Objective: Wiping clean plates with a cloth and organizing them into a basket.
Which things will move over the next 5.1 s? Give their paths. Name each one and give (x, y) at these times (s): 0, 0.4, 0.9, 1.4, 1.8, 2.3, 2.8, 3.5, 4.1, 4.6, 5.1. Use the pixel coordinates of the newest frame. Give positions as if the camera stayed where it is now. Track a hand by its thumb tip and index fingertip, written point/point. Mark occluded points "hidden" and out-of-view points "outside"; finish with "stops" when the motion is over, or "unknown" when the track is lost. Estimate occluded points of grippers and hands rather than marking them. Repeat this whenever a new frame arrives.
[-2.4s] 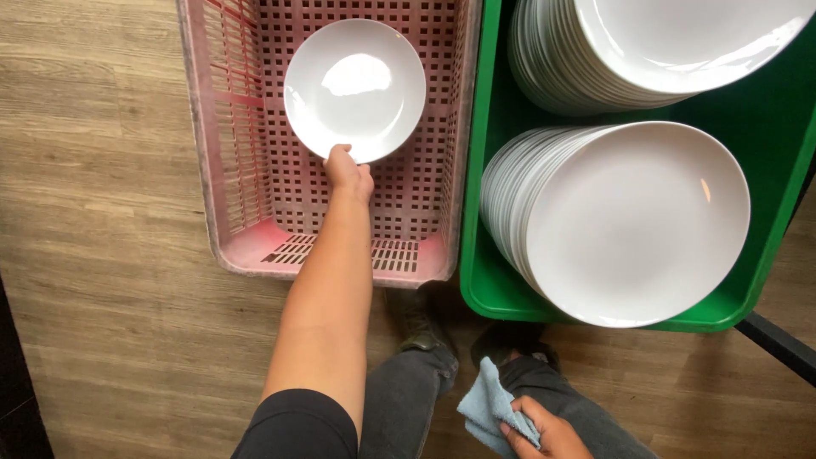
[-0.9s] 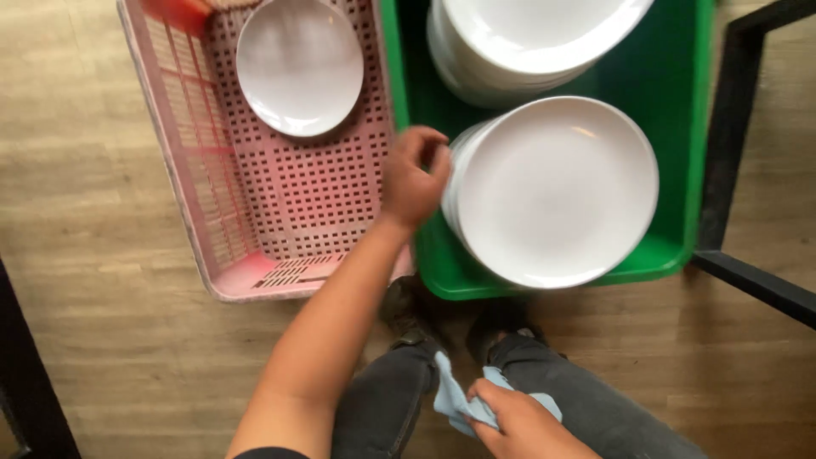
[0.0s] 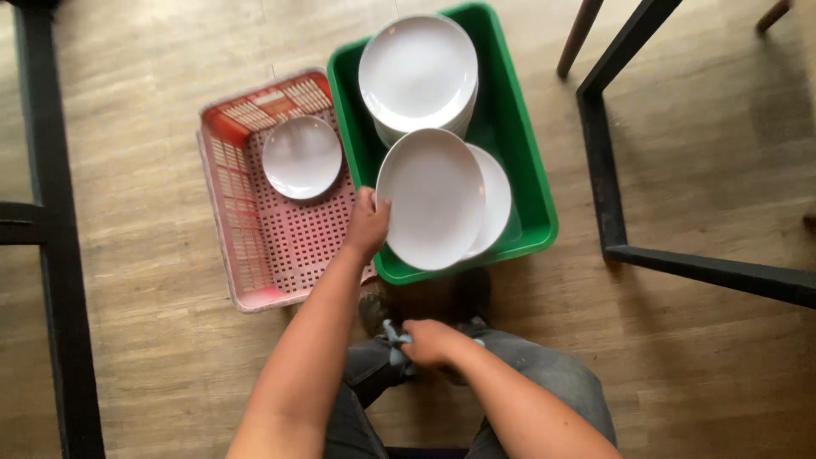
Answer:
white plate: (431, 199) (341, 374) outside outside outside outside outside outside outside outside outside
blue-gray cloth: (400, 347) (449, 377) outside outside outside outside outside outside outside outside outside
left hand: (391, 201)/(387, 203) (242, 370)/(245, 334) outside outside outside outside outside outside outside outside outside
right hand: (403, 346)/(407, 338) (438, 332)/(445, 324) outside outside outside outside outside outside outside outside outside

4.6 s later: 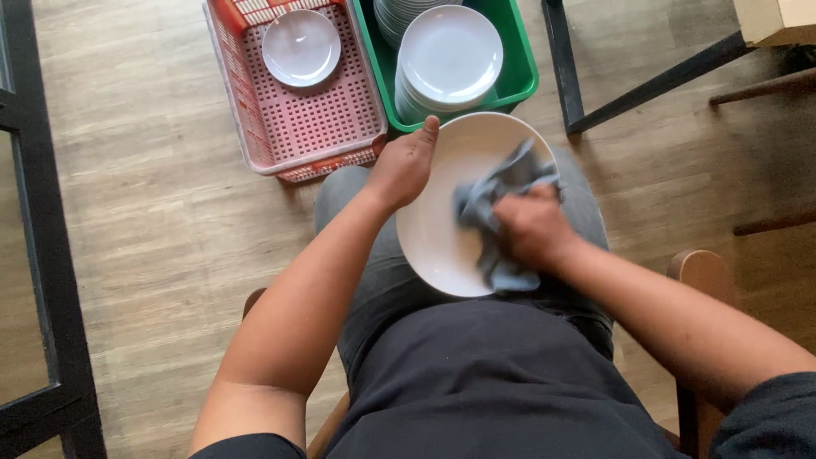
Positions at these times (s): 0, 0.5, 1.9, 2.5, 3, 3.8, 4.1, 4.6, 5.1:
white plate: (474, 204) (475, 205) (475, 212) (480, 214) (500, 213) (486, 185) (500, 229) (485, 215) (493, 232)
blue-gray cloth: (501, 217) (462, 235) (483, 119) (533, 188) (485, 178) (545, 156) (473, 191) (527, 184) (472, 191)
left hand: (436, 117)/(443, 136) (430, 116)/(438, 147) (447, 134)/(438, 150) (439, 151)/(437, 155) (446, 168)/(453, 171) (436, 156)/(426, 181) (454, 180)/(461, 183) (447, 156)/(441, 185) (443, 175)/(457, 172)
right hand: (491, 223)/(498, 215) (454, 256)/(456, 257) (464, 142)/(483, 127) (526, 179)/(529, 167) (498, 149)/(490, 136) (545, 137)/(540, 133) (487, 183)/(488, 170) (524, 161)/(538, 153) (491, 176)/(491, 163)

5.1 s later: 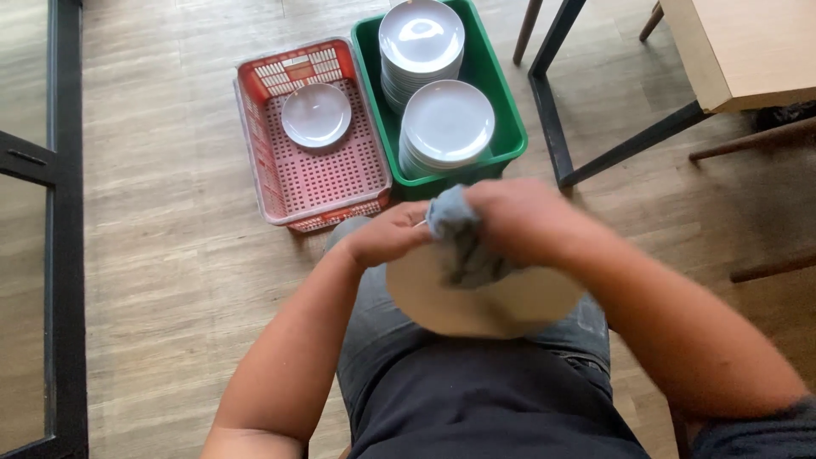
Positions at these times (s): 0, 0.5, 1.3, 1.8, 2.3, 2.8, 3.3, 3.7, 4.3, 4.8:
white plate: (485, 274) (467, 261) (476, 261) (460, 242) (480, 263) (472, 258) (499, 264) (483, 266) (496, 241) (482, 254)
blue-gray cloth: (464, 237) (513, 238) (462, 222) (516, 230) (472, 227) (516, 235) (501, 227) (486, 227) (516, 203) (492, 217)
left hand: (438, 223)/(451, 221) (436, 204)/(438, 225) (429, 214)/(432, 231) (421, 187)/(421, 216) (441, 210)/(451, 222) (438, 201)/(441, 222) (454, 239)/(457, 236) (447, 219)/(432, 241) (435, 209)/(437, 216) (443, 214)/(437, 232)
right hand: (481, 225)/(481, 213) (511, 223)/(513, 213) (473, 211)/(470, 198) (515, 204)/(513, 201) (483, 214)/(477, 206) (511, 222)/(518, 213) (500, 210)/(497, 209) (491, 211)/(493, 203) (522, 196)/(519, 189) (499, 205)/(500, 196)

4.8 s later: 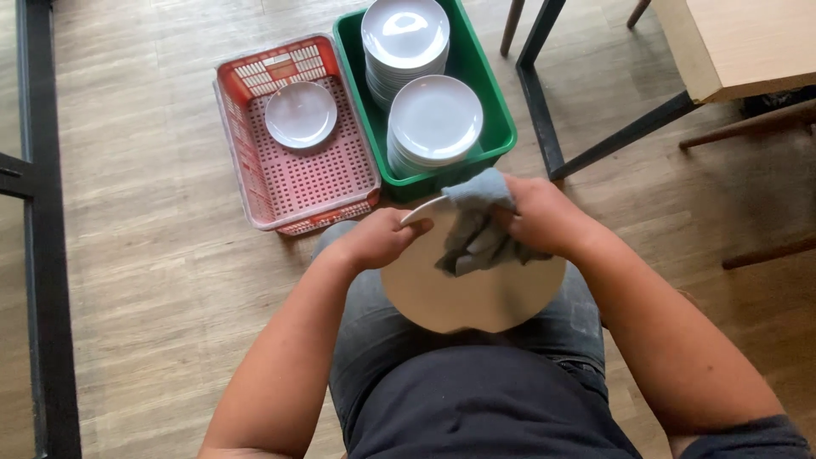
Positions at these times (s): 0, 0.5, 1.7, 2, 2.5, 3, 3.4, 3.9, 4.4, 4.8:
white plate: (473, 263) (478, 245) (492, 264) (475, 273) (459, 267) (473, 277) (455, 269) (476, 276) (469, 276) (467, 261)
blue-gray cloth: (482, 223) (517, 219) (498, 223) (466, 232) (506, 243) (463, 238) (506, 248) (468, 236) (515, 252) (536, 250)
left hand: (431, 223)/(426, 240) (419, 217)/(419, 234) (432, 229)/(435, 239) (431, 222)/(430, 244) (418, 222)/(408, 248) (431, 227)/(434, 240) (417, 222)/(410, 241) (433, 226)/(434, 241) (433, 220)/(439, 233) (419, 191)/(410, 216)
right hand: (489, 211)/(489, 201) (522, 204)/(523, 198) (512, 214)/(505, 211) (476, 215)/(468, 208) (500, 222)/(500, 226) (473, 219)/(470, 213) (501, 226)/(499, 228) (477, 218)/(476, 218) (519, 231)/(515, 237) (559, 231)/(546, 226)

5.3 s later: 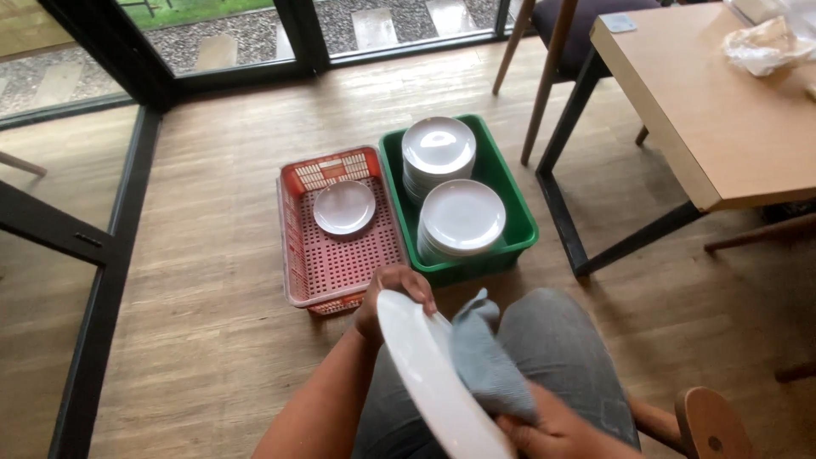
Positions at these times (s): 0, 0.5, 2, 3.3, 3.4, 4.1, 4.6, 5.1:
white plate: (440, 380) (436, 401) (435, 414) (492, 310) (486, 279) (360, 251) (349, 221) (349, 224)
blue-gray cloth: (487, 360) (472, 342) (485, 384) (580, 271) (573, 246) (465, 286) (467, 291) (461, 291)
left hand: (403, 322)/(420, 304) (411, 306)/(417, 305) (411, 313)/(413, 309) (428, 257)/(432, 258) (420, 257)/(421, 243) (350, 241)/(336, 250) (354, 231)/(341, 235) (352, 234)/(344, 235)
right hand: (502, 418)/(482, 389) (475, 378)/(459, 367) (487, 395)/(490, 414) (540, 278)/(548, 293) (536, 247)/(545, 263) (443, 269)/(457, 278) (453, 285)/(455, 292) (454, 289)/(454, 295)

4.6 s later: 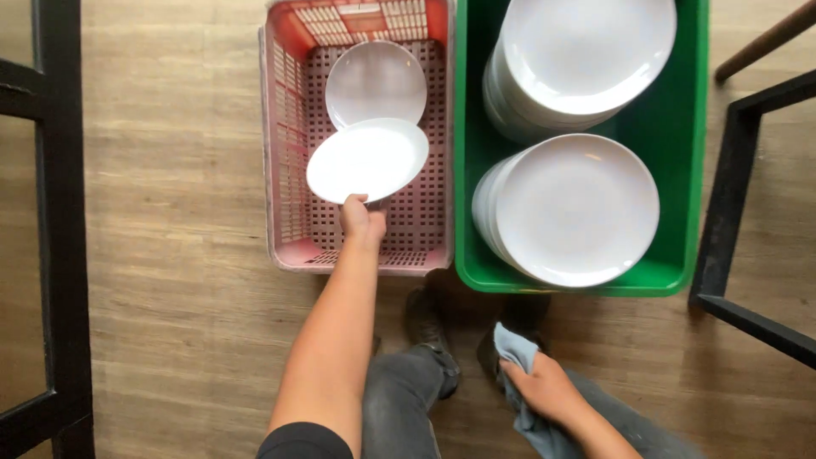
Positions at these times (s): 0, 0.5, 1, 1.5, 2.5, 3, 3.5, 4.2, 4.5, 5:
white plate: (367, 161) (372, 148) (379, 141) (377, 120) (375, 100) (372, 93) stops
white plate: (578, 210) (578, 210) (578, 210) (578, 210) (578, 210) (578, 210) (576, 212) (631, 289) outside outside
blue-gray cloth: (523, 376) (513, 361) (514, 360) (514, 365) (512, 367) (501, 352) (505, 363) (491, 360) (548, 443) outside
left hand: (368, 201)/(350, 186) (369, 180)/(360, 169) (375, 175)/(364, 163) (366, 153)/(359, 149) (353, 134)/(360, 132) (500, 185)/(484, 183) (502, 202)/(496, 219) (576, 287)/(581, 282) outside outside
right hand: (505, 361)/(504, 359) (504, 361)/(500, 351) (505, 363)/(507, 351) (504, 369)/(507, 360) (503, 373)/(503, 372) (492, 368)/(493, 370) (494, 380)/(512, 396) (482, 381)/(496, 368) (552, 380)/(550, 361) outside

